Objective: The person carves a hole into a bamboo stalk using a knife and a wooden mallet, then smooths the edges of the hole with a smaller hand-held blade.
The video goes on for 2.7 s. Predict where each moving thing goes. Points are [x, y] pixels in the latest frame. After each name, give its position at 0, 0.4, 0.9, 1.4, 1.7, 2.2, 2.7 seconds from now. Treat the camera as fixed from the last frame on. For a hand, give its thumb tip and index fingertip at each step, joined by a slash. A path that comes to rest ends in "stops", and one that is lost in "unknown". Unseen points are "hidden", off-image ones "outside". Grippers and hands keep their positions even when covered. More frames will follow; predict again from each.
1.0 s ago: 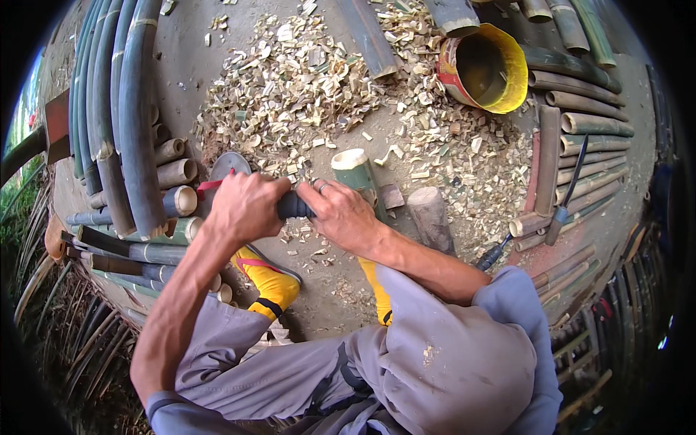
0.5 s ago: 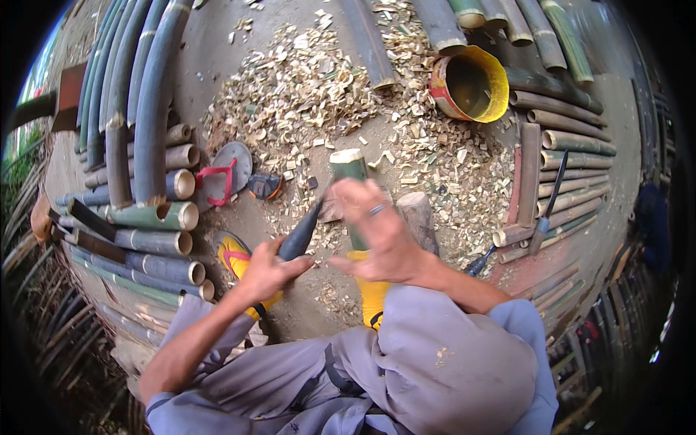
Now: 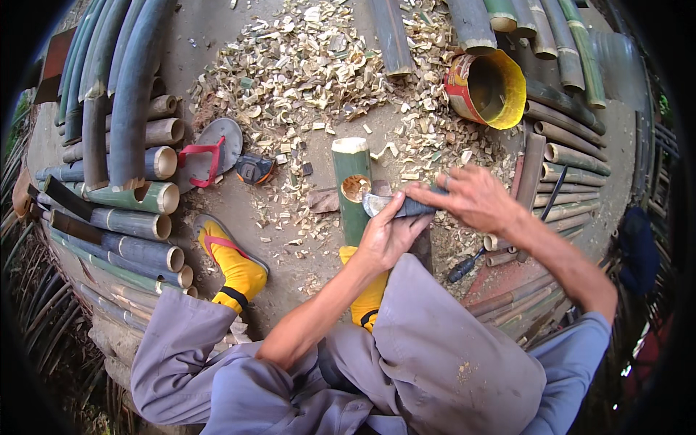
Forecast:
small knife with dark wrapped handle: [411, 202] [412, 204] [362, 240] [399, 170] [386, 192] [480, 210] [478, 216]
left hand: [399, 191]/[417, 182] [397, 195]/[412, 196] [367, 218]/[369, 232] [373, 172]/[391, 162] [401, 216]/[412, 220] [393, 215]/[393, 212] [364, 219]/[365, 216]
right hand: [446, 199]/[409, 187] [442, 214]/[404, 193] [367, 265]/[370, 226] [406, 167]/[397, 155] [405, 210]/[407, 189] [464, 214]/[479, 219] [463, 216]/[479, 225]

